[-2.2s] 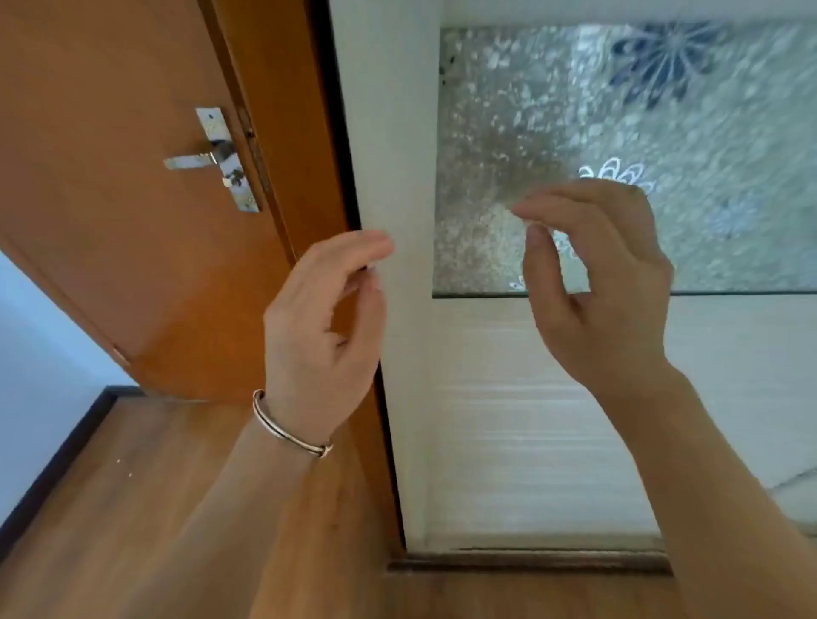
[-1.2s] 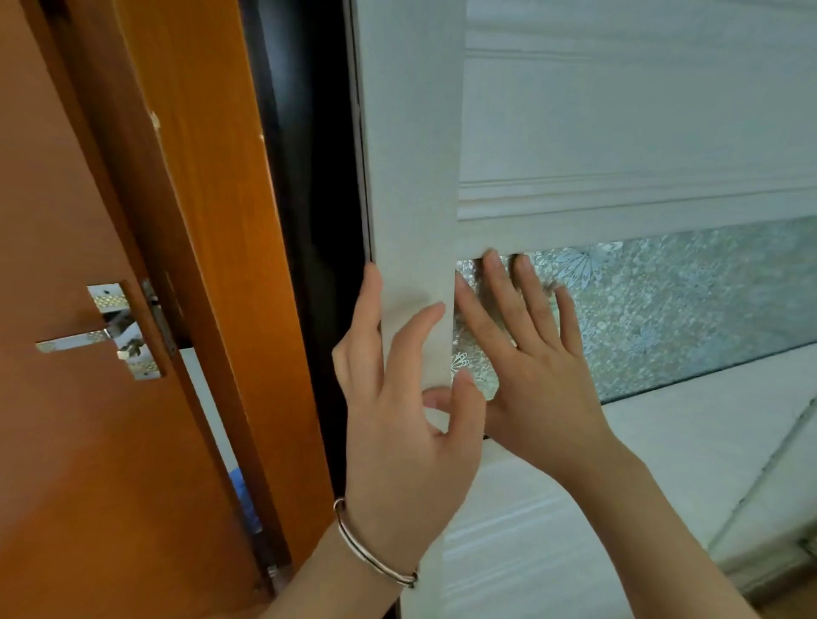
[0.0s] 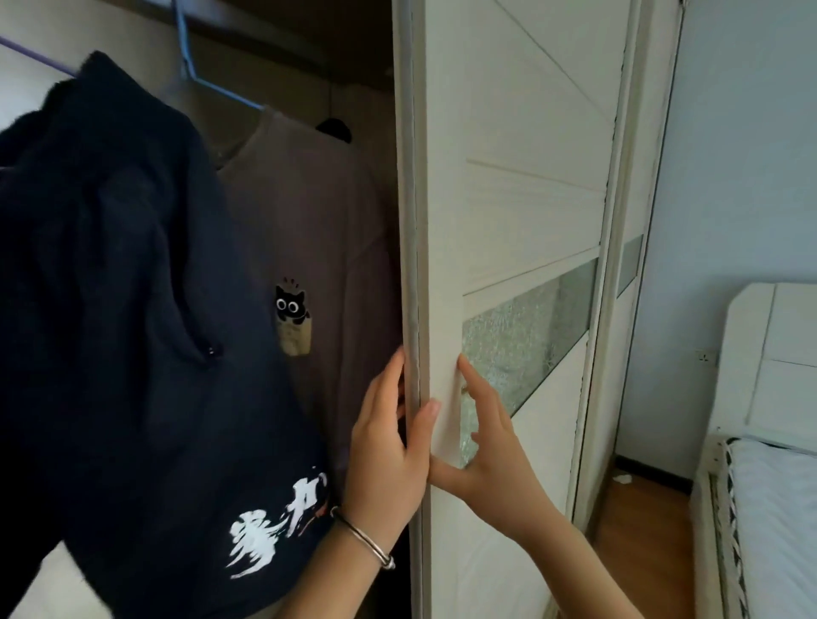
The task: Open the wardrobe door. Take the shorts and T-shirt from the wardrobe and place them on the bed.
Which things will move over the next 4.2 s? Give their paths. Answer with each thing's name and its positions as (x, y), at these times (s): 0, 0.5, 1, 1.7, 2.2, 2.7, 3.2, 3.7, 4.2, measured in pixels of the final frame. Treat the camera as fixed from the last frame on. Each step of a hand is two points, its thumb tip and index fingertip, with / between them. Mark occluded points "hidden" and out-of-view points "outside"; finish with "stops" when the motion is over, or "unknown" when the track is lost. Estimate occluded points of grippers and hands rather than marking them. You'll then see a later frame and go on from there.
white sliding wardrobe door: (517, 338) (559, 309) (567, 307) (472, 287) hidden hidden hidden hidden hidden
navy shorts on purple hanger: (147, 357) (147, 357) (147, 357) (147, 357) (139, 343) outside outside outside outside
left hand: (437, 398)/(415, 345) (508, 347)/(485, 310) (516, 352)/(499, 325) (102, 295)/(119, 280) outside outside outside unknown
right hand: (410, 460)/(458, 359) (482, 388)/(518, 322) (495, 374)/(517, 319) (309, 309)/(288, 294) (99, 106)/(98, 48) outside outside unknown

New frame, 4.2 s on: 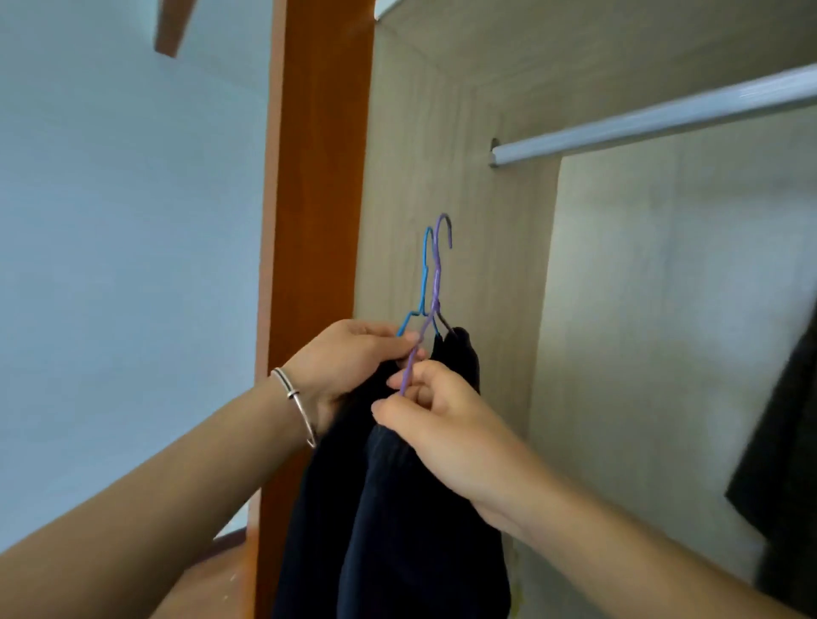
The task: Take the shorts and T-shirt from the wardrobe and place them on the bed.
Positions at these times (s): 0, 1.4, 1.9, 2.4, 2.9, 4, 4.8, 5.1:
navy shorts on purple hanger: (421, 530) outside outside outside hidden hidden hidden hidden
dark trousers on blue hanger: (319, 510) outside outside outside hidden hidden hidden hidden
left hand: (425, 337)/(432, 357) outside outside unknown
right hand: (367, 391)/(375, 379) outside outside outside unknown

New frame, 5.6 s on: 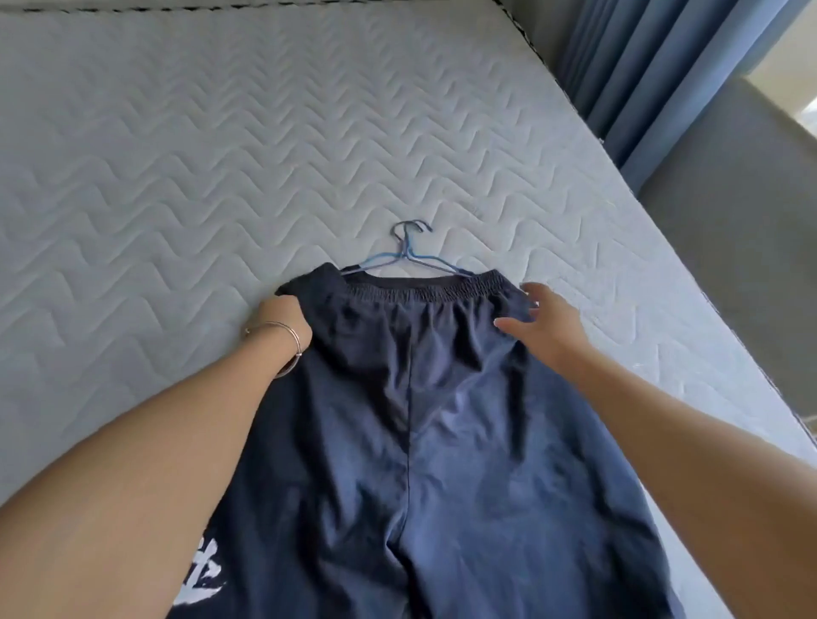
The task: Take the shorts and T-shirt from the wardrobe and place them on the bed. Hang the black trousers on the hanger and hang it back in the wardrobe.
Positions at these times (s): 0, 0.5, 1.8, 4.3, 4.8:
navy shorts on purple hanger: (415, 447) (407, 490) (407, 490) hidden hidden
dark trousers on blue hanger: (408, 281) outside outside hidden hidden
left hand: (290, 323)/(290, 308) (218, 540)/(233, 529) unknown
right hand: (494, 321)/(519, 286) (520, 522)/(519, 510) unknown

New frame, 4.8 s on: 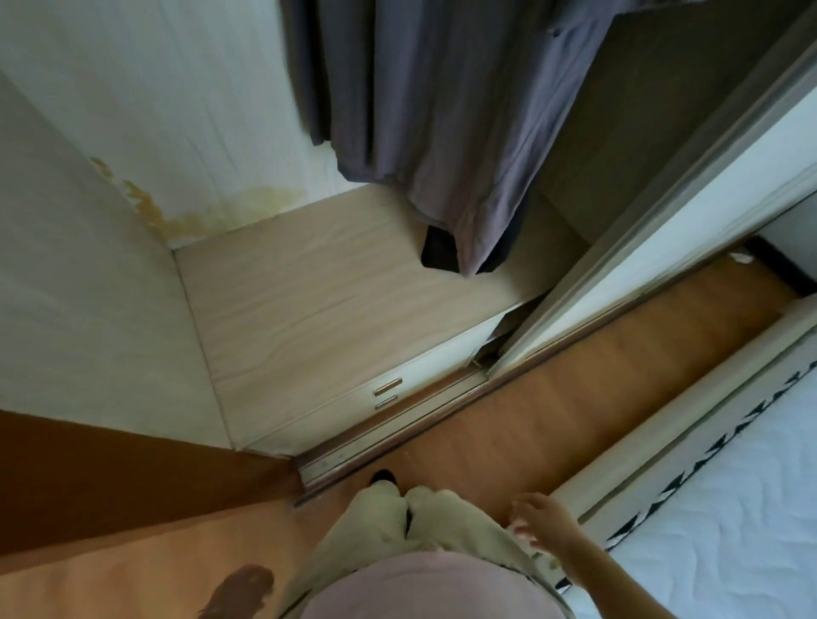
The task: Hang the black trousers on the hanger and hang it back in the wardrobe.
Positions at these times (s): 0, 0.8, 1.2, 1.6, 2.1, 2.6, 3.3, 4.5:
gray cat T-shirt on blue hanger: (447, 115) (447, 115) (447, 115) outside outside outside outside hidden
black drawstring trousers on purple hanger: (453, 253) (453, 253) (453, 253) outside outside outside hidden hidden
left hand: (221, 602)/(227, 592) (448, 2)/outside unknown
right hand: (518, 510)/(511, 516) (581, 66)/(548, 80) unknown

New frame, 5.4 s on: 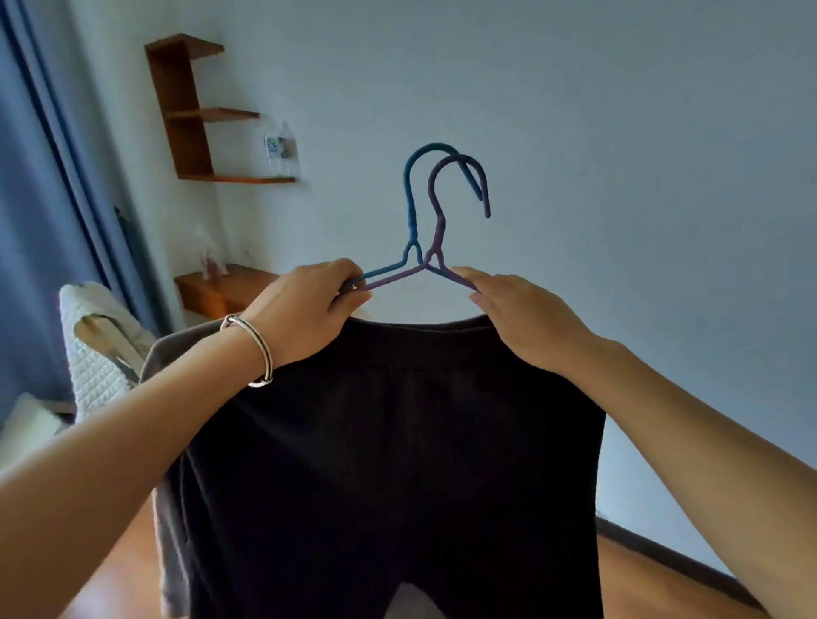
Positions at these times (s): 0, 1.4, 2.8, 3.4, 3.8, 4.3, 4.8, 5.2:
gray cat T-shirt on blue hanger: (172, 536) (90, 319) outside hidden hidden hidden hidden hidden
black drawstring trousers on purple hanger: (396, 466) (38, 377) outside outside outside outside outside outside
left hand: (367, 285)/(362, 279) outside unknown
right hand: (473, 285)/(453, 255) (84, 305)/(81, 298) outside outside outside outside unknown

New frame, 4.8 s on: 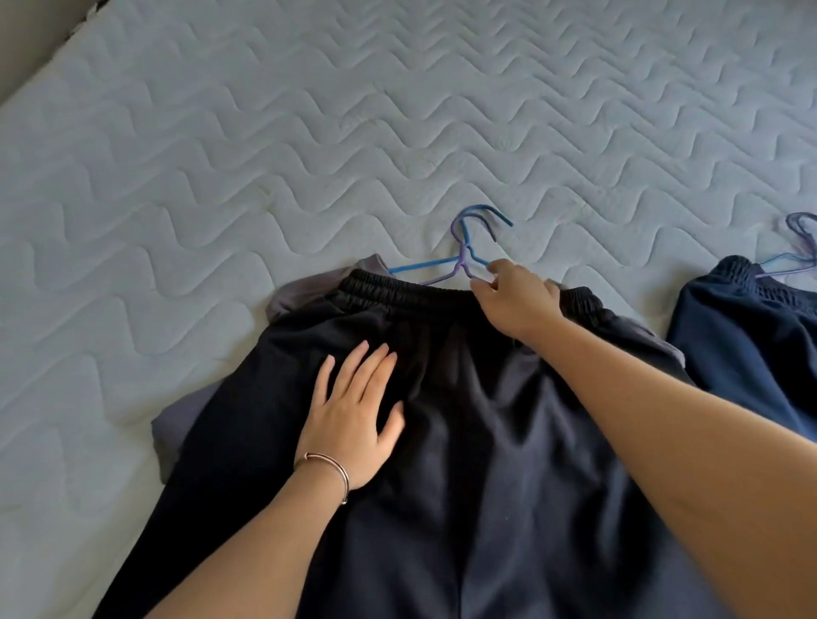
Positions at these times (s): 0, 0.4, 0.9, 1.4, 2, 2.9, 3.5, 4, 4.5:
black drawstring trousers on purple hanger: (440, 459) (459, 572) hidden hidden hidden hidden hidden hidden hidden
right hand: (476, 273)/(488, 263) (486, 327)/(486, 349) unknown

